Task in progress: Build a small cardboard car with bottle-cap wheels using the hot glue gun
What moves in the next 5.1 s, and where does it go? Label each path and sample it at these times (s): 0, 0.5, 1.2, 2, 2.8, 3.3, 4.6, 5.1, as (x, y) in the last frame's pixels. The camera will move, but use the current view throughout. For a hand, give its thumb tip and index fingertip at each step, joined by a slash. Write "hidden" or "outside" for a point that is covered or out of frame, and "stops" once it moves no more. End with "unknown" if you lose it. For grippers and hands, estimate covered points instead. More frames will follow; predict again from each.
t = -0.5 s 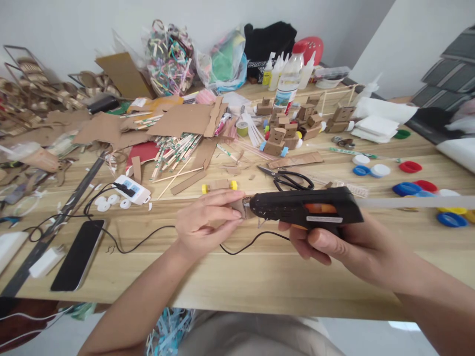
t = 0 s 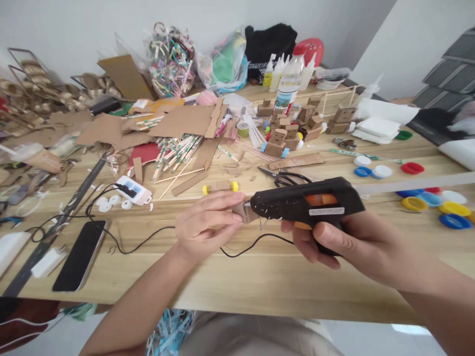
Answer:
small cardboard box: (246, 212) (248, 215) (245, 212) (243, 208) (241, 206) (240, 204) (231, 195) (218, 182)
black hot glue gun: (312, 205) (313, 198) (323, 195) (332, 193) (317, 204) (311, 214) (303, 227) (283, 241)
left hand: (241, 220)/(242, 222) (242, 225)/(241, 225) (239, 222)/(237, 222) (237, 219)/(235, 221) (237, 218)/(235, 217) (234, 216)/(234, 218) (235, 204)/(234, 207) (214, 189)/(207, 185)
right hand: (317, 226)/(293, 238) (321, 232)/(294, 233) (317, 219)/(311, 239) (314, 230)/(330, 251) (312, 232)/(298, 244) (308, 239)/(286, 243) (277, 245)/(279, 239) (284, 250)/(302, 268)

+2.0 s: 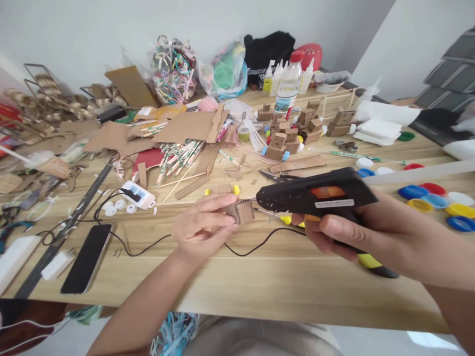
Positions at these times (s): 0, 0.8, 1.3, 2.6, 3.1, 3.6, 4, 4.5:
small cardboard box: (243, 212) (240, 210) (239, 208) (231, 199) (218, 186) (221, 185) (238, 194) (236, 196)
black hot glue gun: (321, 196) (312, 205) (307, 214) (302, 227) (284, 242) (273, 241) (273, 246) (273, 246)
left hand: (236, 222)/(235, 224) (237, 221)/(235, 220) (234, 219)/(234, 221) (235, 208)/(233, 210) (214, 193)/(207, 189) (213, 192)/(207, 188) (234, 204)/(226, 204) (237, 207)/(232, 196)
right hand: (308, 231)/(326, 253) (305, 234)/(296, 246) (301, 240)/(285, 245) (275, 247)/(278, 241) (284, 252)/(303, 271) (276, 238)/(281, 240) (257, 204)/(249, 209) (244, 201)/(244, 212)

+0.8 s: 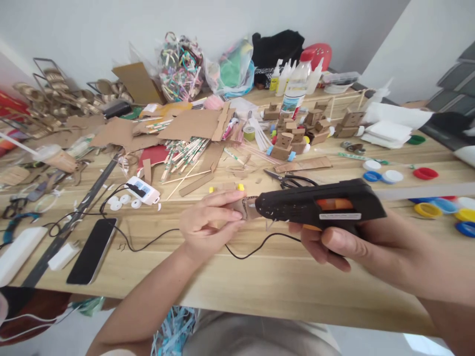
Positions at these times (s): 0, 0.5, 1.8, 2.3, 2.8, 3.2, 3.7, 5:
small cardboard box: (249, 208) (248, 206) (239, 197) (227, 184) (230, 182) (246, 193) (244, 194) (269, 221)
black hot glue gun: (324, 206) (318, 215) (312, 227) (290, 243) (277, 242) (279, 246) stops
left hand: (245, 219)/(243, 218) (242, 217)/(242, 218) (242, 206)/(241, 208) (223, 190)/(215, 186) (222, 189)/(215, 186) (243, 202)/(234, 202) (245, 205)/(241, 194) (272, 233)/(267, 201)
right hand: (319, 232)/(305, 246) (316, 238)/(293, 245) (284, 246)/(286, 241) (291, 252)/(309, 272) (280, 238)/(285, 241) (267, 203)/(257, 207) (253, 199)/(252, 211) (281, 227)/(267, 229)

